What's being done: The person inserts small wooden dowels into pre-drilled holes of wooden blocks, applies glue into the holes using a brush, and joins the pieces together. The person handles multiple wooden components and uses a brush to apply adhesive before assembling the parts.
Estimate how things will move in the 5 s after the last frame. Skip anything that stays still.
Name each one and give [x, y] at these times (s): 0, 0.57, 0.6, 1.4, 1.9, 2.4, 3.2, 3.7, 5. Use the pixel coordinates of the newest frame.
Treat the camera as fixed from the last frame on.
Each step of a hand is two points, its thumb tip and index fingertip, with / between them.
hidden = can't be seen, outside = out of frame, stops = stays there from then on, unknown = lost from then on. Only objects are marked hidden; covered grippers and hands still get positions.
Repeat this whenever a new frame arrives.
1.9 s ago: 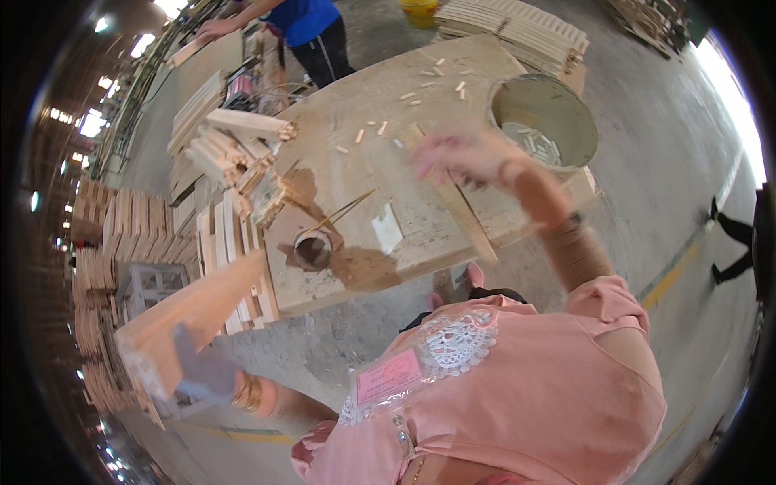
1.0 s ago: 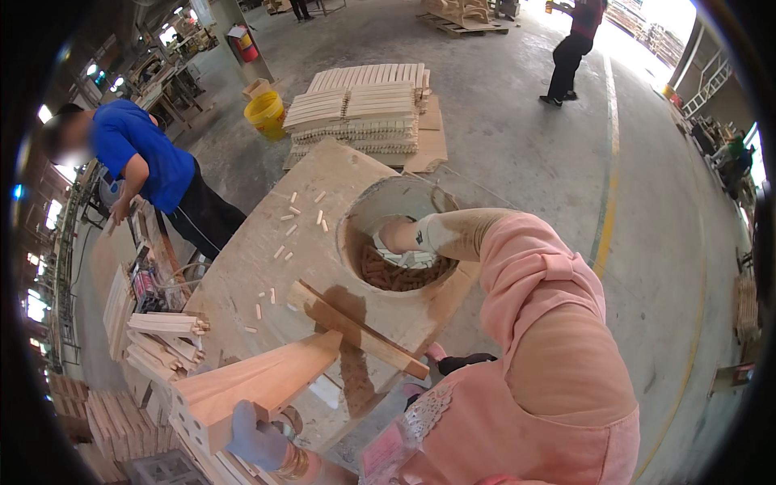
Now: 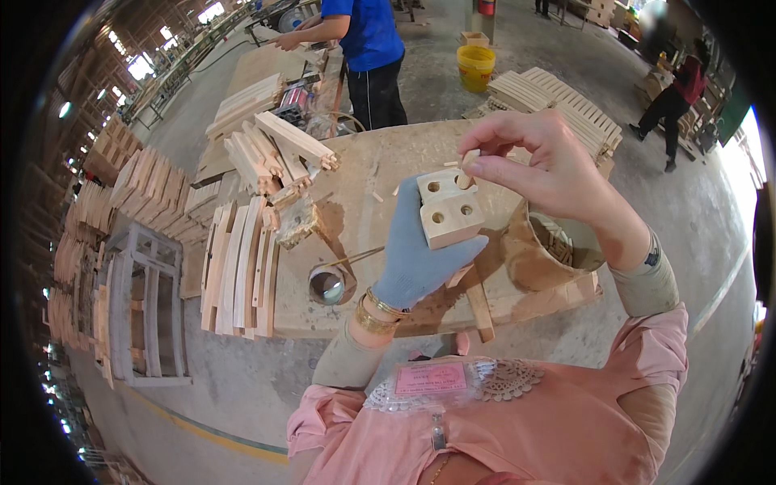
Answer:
pair of drilled wooden rails: [451, 221] [442, 224] [435, 224] [409, 239] [442, 212] [457, 215] [437, 219] [413, 225] [442, 205]
small wooden dowel: [467, 170] [456, 171] [451, 171] [371, 198] [449, 161] hidden hidden [367, 158] [450, 144]
small wooden dowel: hidden hidden hidden hidden [543, 135] [437, 165] [422, 153] [346, 166] [421, 154]
left hand: [484, 242]/[446, 184] [478, 245]/[438, 188] [477, 246]/[437, 189] [419, 268]/[402, 216] [476, 241]/[442, 185] [487, 232]/[453, 178] [475, 229]/[437, 175] [412, 239]/[404, 220] [475, 227]/[440, 166]
right hand: [478, 166]/[470, 151] [455, 172]/[445, 157] [450, 173]/[442, 157] [526, 228]/[524, 227] [544, 139]/[539, 129] [447, 159]/[436, 149] [425, 164]/[406, 144] [538, 218]/[544, 223] [468, 170]/[455, 158]

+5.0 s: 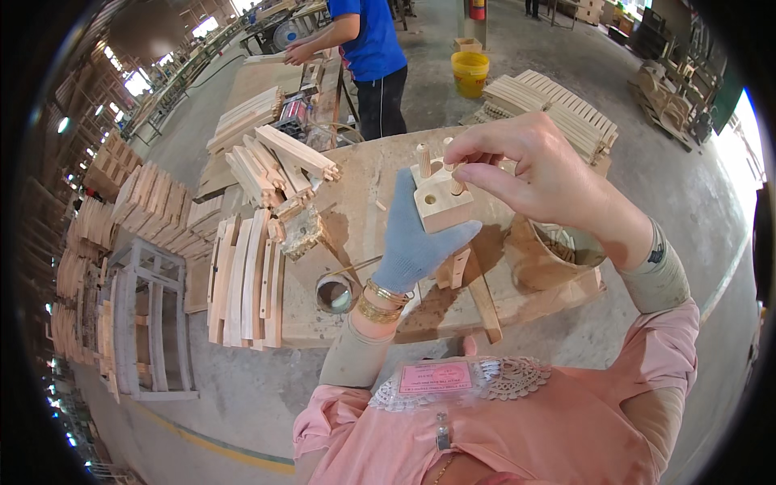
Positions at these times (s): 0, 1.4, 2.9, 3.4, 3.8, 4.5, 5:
pair of drilled wooden rails: [445, 209] [427, 231] [442, 214] [441, 213] [434, 213] [432, 222] [436, 215]
small wooden dowel: [450, 149] [365, 170] hidden hidden [433, 146] stops
small wooden dowel: [423, 160] [350, 176] hidden hidden [410, 152] [409, 160] [416, 154]
small wooden dowel: [458, 181] [357, 201] hidden hidden [445, 166] [444, 172] [448, 166]
small wooden dowel: hidden hidden [417, 190] [418, 186] [420, 176] [420, 183] [424, 173]
long wooden striking stick: [479, 289] [479, 289] [479, 289] [479, 289] [479, 289] [510, 190] [439, 138]
left hand: [478, 228]/[442, 171] [419, 242]/[407, 207] [471, 219]/[429, 167] [474, 220]/[429, 164] [463, 219]/[423, 173] [459, 224]/[419, 181] [463, 222]/[428, 180]
right hand: [469, 173]/[457, 161] [543, 208]/[539, 208] [432, 181]/[422, 168] [434, 180]/[417, 167] [521, 199]/[525, 175] [543, 247]/[547, 206] [597, 245]/[565, 144]

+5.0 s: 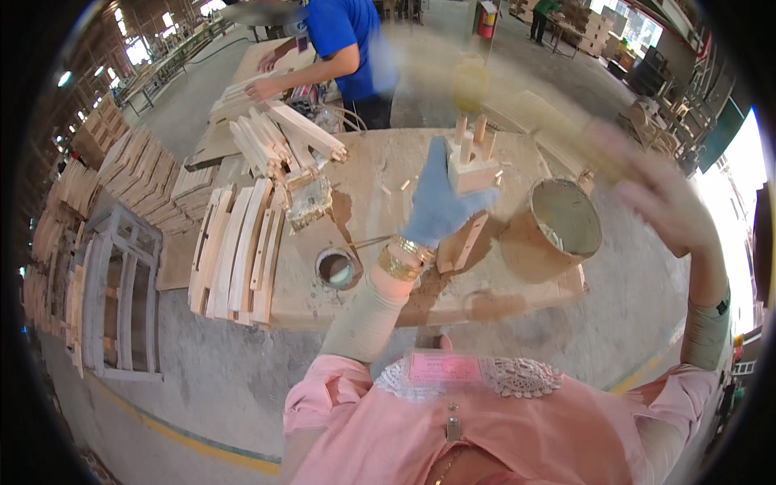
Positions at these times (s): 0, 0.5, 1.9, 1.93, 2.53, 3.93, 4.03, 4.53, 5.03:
pair of drilled wooden rails: [470, 184] [467, 182] [462, 189] [462, 189] [418, 195] [483, 183] [474, 188] [364, 138] [266, 108]
long wooden striking stick: [521, 103] [520, 82] [511, 125] [510, 129] [470, 217] [472, 258] stops
left hand: [494, 193]/[467, 154] [492, 191]/[464, 148] [494, 206]/[470, 151] [492, 205]/[468, 151] [428, 181]/[408, 154] [501, 214]/[476, 158] [495, 216]/[480, 159] [358, 142]/[374, 140] [278, 98]/[267, 104]
right hand: [617, 199]/[594, 130] [624, 207]/[593, 130] [610, 200]/[581, 144] [608, 201]/[580, 146] [475, 254]/[485, 227] [486, 160]/[470, 156] [483, 157]/[469, 153] [409, 143]/[407, 131] [484, 242]/[497, 224]

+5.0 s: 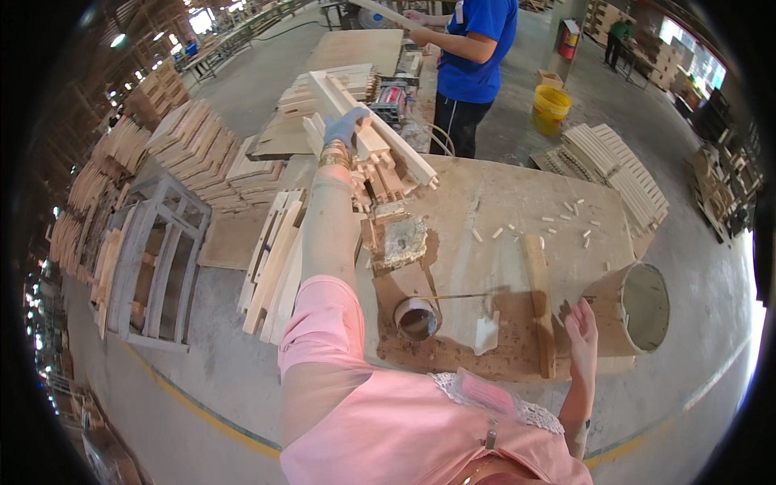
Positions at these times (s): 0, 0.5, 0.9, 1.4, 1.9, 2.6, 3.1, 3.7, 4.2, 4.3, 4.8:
pair of drilled wooden rails: [347, 115] [365, 147] stops
left hand: [364, 108]/[347, 110] [372, 156]/[344, 147] [359, 147]/[340, 138] [353, 131]/[334, 121] [315, 138]/[293, 126] [339, 124]/[320, 110] [317, 124]/[300, 111] [311, 126]/[295, 112] [299, 125]/[282, 112] stops
right hand: [567, 318]/[580, 298] [560, 341]/[577, 322] [556, 336]/[572, 313] [555, 351]/[569, 327] [568, 353]/[577, 332] [560, 360]/[567, 340] [551, 359]/[557, 340] stops

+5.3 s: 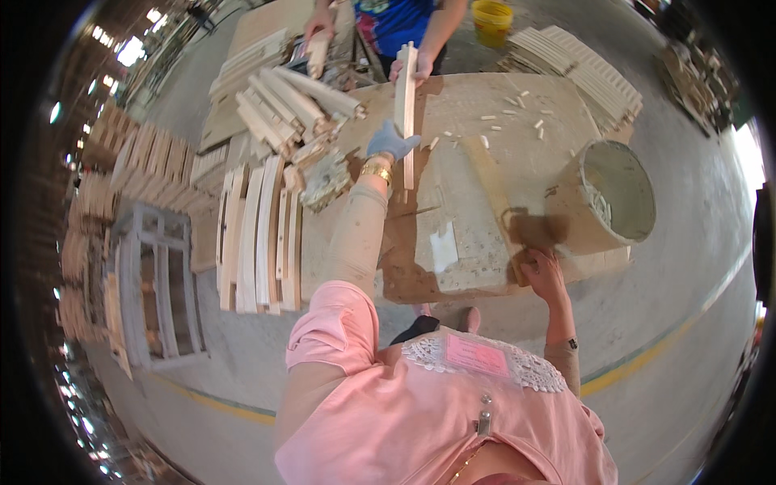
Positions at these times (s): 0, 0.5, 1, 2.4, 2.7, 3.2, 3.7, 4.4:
drilled wooden rail: hidden hidden hidden [225, 228] [225, 228] [225, 228] [219, 220] [137, 278]
drilled wooden rail: hidden hidden hidden [257, 219] [257, 219] [257, 219] [250, 209] [173, 258]
left hand: [415, 138]/[391, 126] [375, 101]/[368, 93] [200, 82]/[169, 71] [257, 236]/[243, 231] [273, 216]/[255, 207] [280, 215]/[248, 197] [272, 209]/[238, 192] [220, 235]/[184, 209]

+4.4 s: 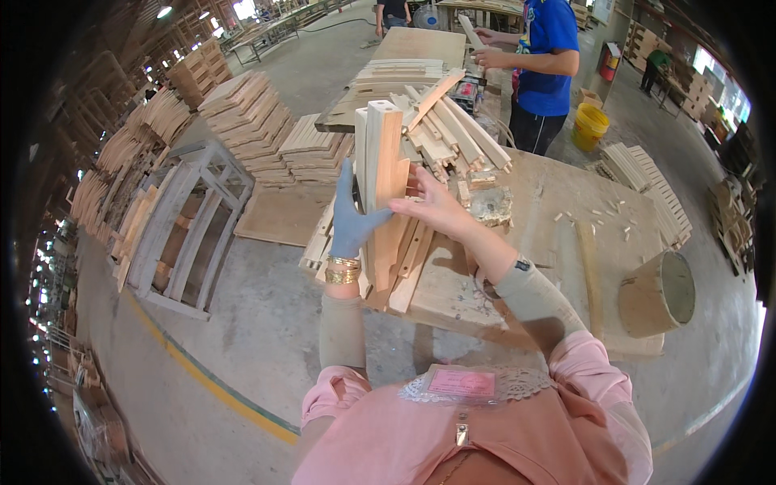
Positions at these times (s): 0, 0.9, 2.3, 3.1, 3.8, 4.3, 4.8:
drilled wooden rail: [363, 182] [351, 212] [303, 210] [325, 196] [328, 207] [690, 237] [709, 263]
drilled wooden rail: [386, 194] [378, 228] [382, 219] [366, 201] [320, 230] [688, 257] [682, 270]
left hand: [393, 207]/[353, 162] [364, 210]/[357, 189] [282, 176]/[306, 161] [349, 166]/[334, 155] [254, 186]/[232, 171] [600, 168]/[589, 117] [624, 249]/[615, 207]
right hand: [388, 203]/[399, 168] [364, 244]/[379, 190] [378, 190]/[383, 183] [358, 184]/[376, 166] [443, 260]/[448, 219] [684, 326]/[685, 318] [708, 320]/[707, 314]

